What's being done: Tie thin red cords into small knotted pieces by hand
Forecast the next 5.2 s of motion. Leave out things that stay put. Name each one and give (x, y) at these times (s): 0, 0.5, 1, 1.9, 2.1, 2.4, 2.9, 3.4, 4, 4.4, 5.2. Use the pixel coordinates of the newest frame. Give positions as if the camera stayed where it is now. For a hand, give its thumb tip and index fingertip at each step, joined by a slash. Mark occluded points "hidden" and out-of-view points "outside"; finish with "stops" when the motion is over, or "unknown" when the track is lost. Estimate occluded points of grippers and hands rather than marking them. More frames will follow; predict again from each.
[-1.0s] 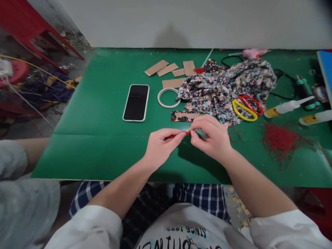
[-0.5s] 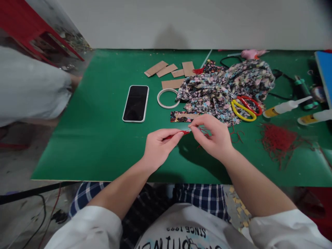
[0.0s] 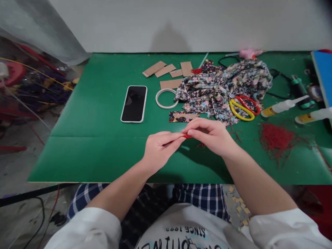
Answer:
thin red cord bundle: (187, 136) (186, 136) (186, 136) (185, 134) (183, 133) (185, 133) (182, 134) (183, 132) (186, 132) (181, 128) (171, 133)
left hand: (183, 138)/(186, 136) (183, 138)/(185, 137) (184, 137)/(185, 136) (181, 134)/(183, 134) (180, 134)/(182, 132) (181, 135)/(184, 133) (180, 134)/(182, 136) (180, 131)/(181, 134) (183, 133)/(186, 138) (167, 127)/(170, 121) (173, 131)/(177, 136)
right hand: (187, 132)/(183, 134) (187, 133)/(186, 136) (187, 134)/(186, 136) (191, 131)/(189, 134) (191, 129)/(185, 124) (180, 140)/(177, 130) (183, 132)/(183, 134) (180, 138)/(177, 127) (186, 129)/(187, 131) (193, 123)/(193, 125) (172, 129)/(172, 131)

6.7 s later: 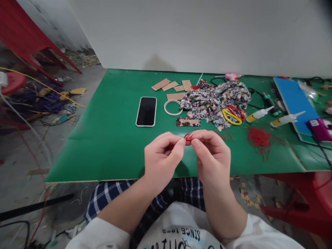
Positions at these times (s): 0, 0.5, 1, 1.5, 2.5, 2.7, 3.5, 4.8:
left hand: (183, 138)/(187, 147) (189, 144)/(193, 150) (183, 140)/(188, 144) (188, 144)/(192, 149) (186, 138)/(186, 143) (186, 136)/(185, 142) (188, 137)/(187, 142) (189, 136)/(188, 138)
right hand: (194, 141)/(193, 140) (193, 147)/(202, 127) (201, 139)/(202, 129) (191, 142)/(190, 140) (189, 139)/(189, 137) (191, 136)/(191, 139) (203, 132)/(192, 131) (191, 138)/(192, 135)

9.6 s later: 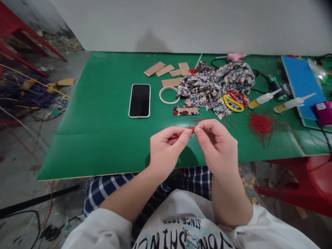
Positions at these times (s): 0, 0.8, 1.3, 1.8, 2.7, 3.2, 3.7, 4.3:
right hand: (197, 130)/(195, 134) (209, 126)/(205, 124) (195, 133)/(196, 133) (197, 132)/(195, 133) (206, 127)/(199, 128) (197, 131)/(195, 131) stops

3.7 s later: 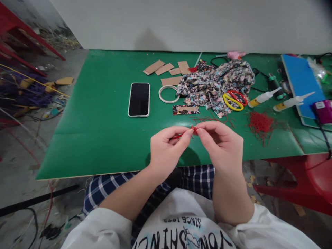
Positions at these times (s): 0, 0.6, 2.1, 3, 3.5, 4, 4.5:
thin red cord bundle: (194, 130) (195, 130) (196, 131) (200, 138) (197, 133) stops
left hand: (191, 131)/(193, 133) (193, 131)/(194, 133) (195, 135)/(198, 136) (199, 138)/(198, 145) (198, 133)/(198, 138) (199, 134)/(193, 141) (198, 132)/(193, 141)
right hand: (198, 131)/(195, 130) (198, 129)/(196, 131) (199, 130)/(197, 134) (191, 144)/(193, 132) (194, 136)/(198, 134) (198, 143)/(203, 125) (197, 138)/(201, 130)

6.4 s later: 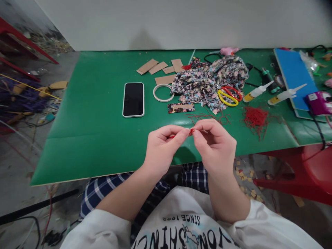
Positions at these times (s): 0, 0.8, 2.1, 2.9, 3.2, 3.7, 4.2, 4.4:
thin red cord bundle: (191, 131) (192, 131) (190, 130) (188, 137) (189, 138) (193, 130) (191, 123) (204, 114)
left hand: (190, 129)/(189, 134) (189, 130)/(189, 133) (186, 130)/(187, 132) (189, 135)/(187, 139) (189, 135)/(187, 141) (188, 132)/(188, 138) (186, 128)/(186, 135) (179, 124)/(178, 131)
right hand: (194, 131)/(192, 134) (194, 130)/(192, 130) (191, 131)/(190, 129) (190, 135)/(189, 136) (192, 137)/(191, 139) (200, 126)/(198, 129) (202, 114)/(200, 117) (240, 100)/(240, 99)

